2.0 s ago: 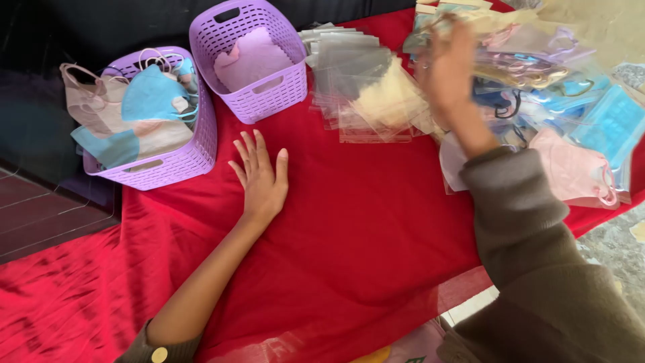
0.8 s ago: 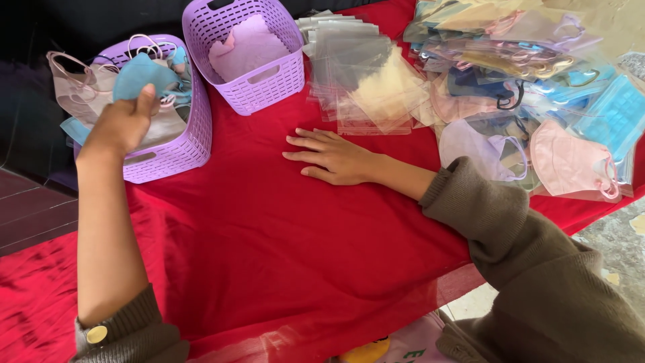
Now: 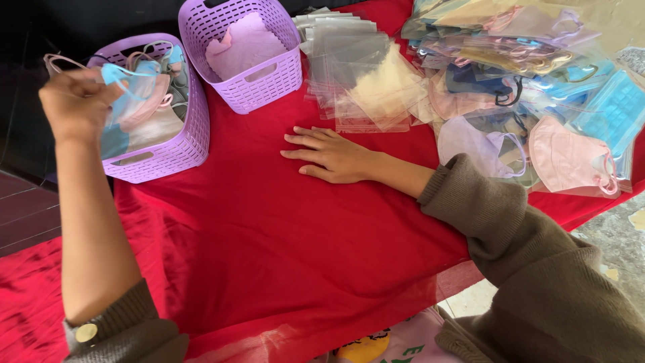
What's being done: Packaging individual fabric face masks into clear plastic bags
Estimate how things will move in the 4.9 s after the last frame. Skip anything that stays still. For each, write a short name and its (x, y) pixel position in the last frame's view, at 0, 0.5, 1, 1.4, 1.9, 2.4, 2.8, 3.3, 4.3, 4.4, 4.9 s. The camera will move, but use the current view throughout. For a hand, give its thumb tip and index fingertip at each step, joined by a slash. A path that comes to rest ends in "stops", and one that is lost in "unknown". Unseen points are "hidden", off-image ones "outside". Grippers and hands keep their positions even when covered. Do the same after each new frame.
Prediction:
light blue fabric face mask: (125, 89) (144, 81) (284, 123) (316, 173) (300, 189) (300, 189) (300, 189) (300, 189) (317, 52) (288, 57) (290, 61)
clear plastic bag: hidden hidden hidden (349, 90) (299, 132) (274, 161) (260, 143) (266, 147) (289, 159) (292, 161) (295, 160)
left hand: (125, 79)/(104, 73) (136, 49)/(118, 52) (275, 144)/(270, 157) (331, 208)/(327, 190) (217, 138)/(285, 154) (232, 146)/(278, 147) (244, 148)/(255, 139) (251, 154)/(264, 144) (280, 164)/(287, 150) (283, 168)/(289, 151) (284, 173)/(292, 152)
right hand: (302, 172)/(281, 154) (302, 172)/(281, 155) (345, 106)/(341, 82) (363, 101)/(368, 95) (296, 166)/(279, 165) (307, 169)/(287, 178) (323, 129)/(292, 132) (310, 159)/(306, 144) (346, 32)/(351, 19) (312, 59)/(316, 48) (313, 60)/(315, 35)

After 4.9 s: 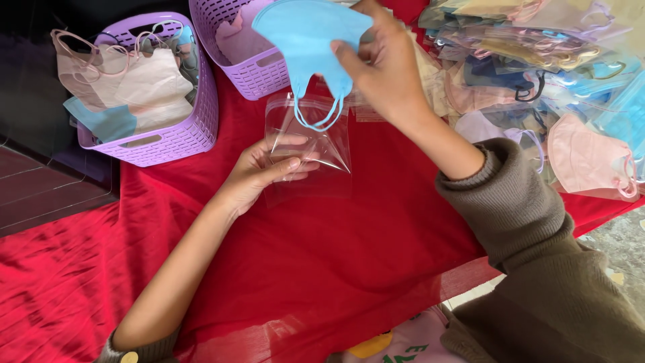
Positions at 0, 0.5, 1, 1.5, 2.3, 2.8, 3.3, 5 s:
light blue fabric face mask: (312, 42) (299, 67) (309, 95) (320, 121) (319, 168) (318, 181) (316, 189) (348, 64)
clear plastic bag: (308, 149) (309, 154) (312, 160) (319, 162) (326, 173) (324, 178) (323, 183) (351, 64)
left hand: (297, 163)/(304, 141) (294, 155)/(305, 148) (294, 157)/(306, 147) (301, 162)/(305, 166) (309, 166)/(314, 166) (309, 165)/(315, 163) (310, 164)/(314, 163) (278, 146)/(254, 125)
right hand: (333, 43)/(337, 16) (308, 76)/(311, 42) (322, 100)/(316, 81) (322, 93)/(314, 78) (308, 128)/(302, 121) (313, 132)/(302, 126) (305, 142)/(297, 143) (377, 35)/(387, 13)

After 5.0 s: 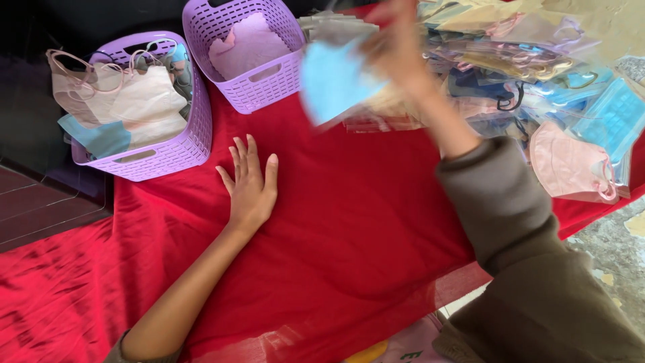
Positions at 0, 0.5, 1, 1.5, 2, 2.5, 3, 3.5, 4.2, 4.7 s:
light blue fabric face mask: (338, 79) (520, 29) stops
clear plastic bag: (341, 79) (522, 31) stops
white face mask with pink loops: (141, 98) (141, 98) (141, 98) (141, 98) (141, 98) (159, 96) (179, 49) (278, 166) (286, 173) (291, 176)
clear plastic bag: hidden hidden hidden hidden hidden hidden hidden hidden (361, 97) (337, 119)
left hand: (273, 157)/(249, 137) (276, 160)/(253, 141) (280, 163)/(256, 144) (280, 173)/(257, 146) (144, 125)/(158, 104) (164, 132)/(158, 106) (139, 54)/(136, 68) (255, 159)/(256, 155) (266, 169)/(270, 174) (254, 143)/(275, 152)
right hand: (365, 50)/(373, 31) (570, 33)/outside (308, 81)/(316, 51) (286, 176)/(273, 147) (286, 177)/(274, 144) (288, 177)/(276, 144) (286, 176)/(274, 143) (288, 175)/(281, 154) (368, 102)/(368, 97) (321, 114)/(319, 123)

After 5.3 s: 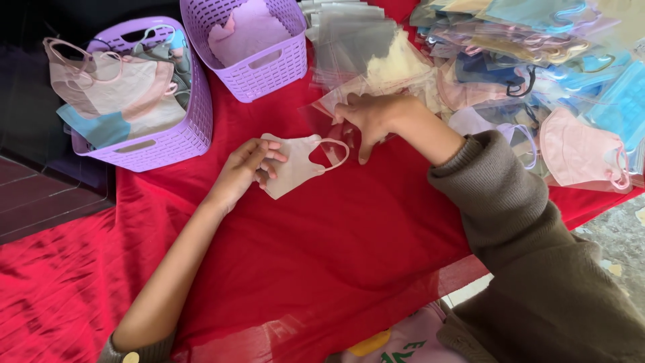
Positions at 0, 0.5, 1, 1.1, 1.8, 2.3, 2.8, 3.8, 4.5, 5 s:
white face mask with pink loops: (291, 164) (291, 164) (291, 164) (291, 164) (291, 164) (291, 164) (291, 164) (291, 164) (299, 150) (309, 152)
clear plastic bag: (348, 113) (371, 53) (400, 36) (405, 38) (408, 44) (427, 28) (364, 46) (305, 149) (242, 137) (272, 147)
left hand: (267, 143)/(279, 146) (270, 146)/(282, 149) (272, 148)/(282, 151) (278, 151)/(285, 151) (381, 82)/(373, 72) (377, 88)/(376, 86) (340, 66)/(370, 77) (297, 159)/(309, 139) (228, 125)/(258, 116) (255, 142)/(282, 124)
right hand: (366, 166)/(346, 126) (374, 53)/(363, 57) outside/(395, 9) outside/(392, 6) (403, 2)/(417, 16) outside (373, 31)/(348, 29) (319, 136)/(305, 120) (316, 149)/(303, 136) (329, 123)/(330, 123)

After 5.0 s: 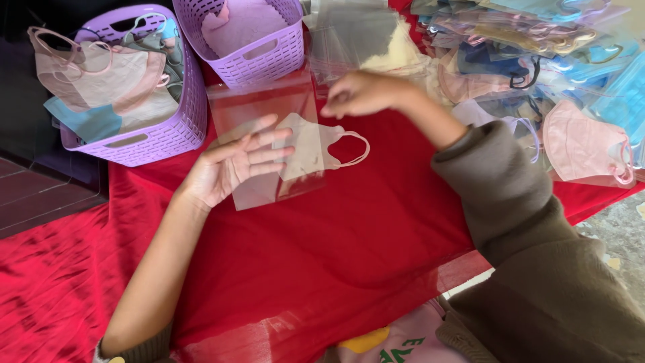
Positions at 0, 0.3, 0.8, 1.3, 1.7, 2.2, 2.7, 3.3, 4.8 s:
white face mask with pink loops: (305, 146) (302, 153) (297, 100) (347, 77) (340, 63) (339, 41) (309, 72) (290, 63) (277, 73)
clear plastic bag: (267, 141) (271, 143) (281, 151) (284, 151) (283, 152) (284, 153) (293, 157) (304, 162) (299, 161)
left hand: (249, 136)/(278, 118) (253, 133)/(282, 129) (269, 140)/(288, 133) (272, 141)/(292, 134) (267, 138)/(292, 133) (270, 139)/(291, 133) (282, 145)/(301, 135) (294, 152)/(309, 141) (281, 152)/(301, 124)
right hand: (326, 116)/(328, 116) (311, 143)/(316, 130) (323, 100)/(324, 96) (350, 65)/(358, 57) (357, 62)/(374, 59) (362, 43)/(366, 43) (324, 58)/(318, 49) (309, 60)/(321, 61) (305, 69)/(301, 44)

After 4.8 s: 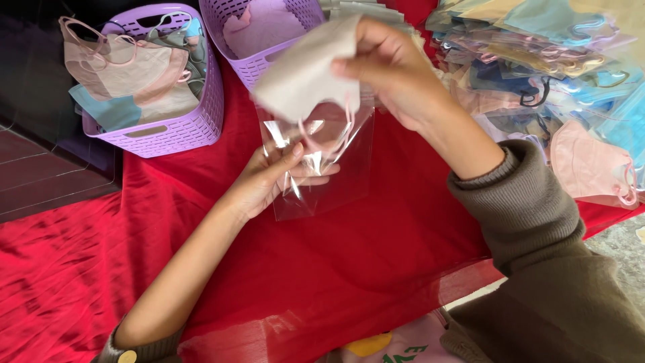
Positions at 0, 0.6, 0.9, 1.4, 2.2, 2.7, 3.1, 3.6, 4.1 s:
white face mask with pink loops: (307, 73) (312, 74) (310, 86) (326, 99) (327, 114) (323, 149) (324, 153) (316, 165) (312, 178)
clear plastic bag: (316, 159) (317, 161) (322, 164) (319, 167) (320, 169) (325, 176) stops
left hand: (301, 150)/(321, 125) (299, 143)/(322, 126) (306, 149)/(320, 135) (283, 129)/(324, 129) (295, 138)/(319, 134) (306, 150)/(328, 150) (305, 151)/(328, 153) (299, 148)/(319, 148) (296, 143)/(313, 139)
right hand: (333, 71)/(331, 47) (332, 91)/(331, 48) (336, 81)/(328, 51) (350, 96)/(338, 81) (335, 102)/(337, 93) (323, 138)/(321, 128) (321, 118)/(316, 119) (312, 120)/(303, 114) (300, 134)/(298, 130)

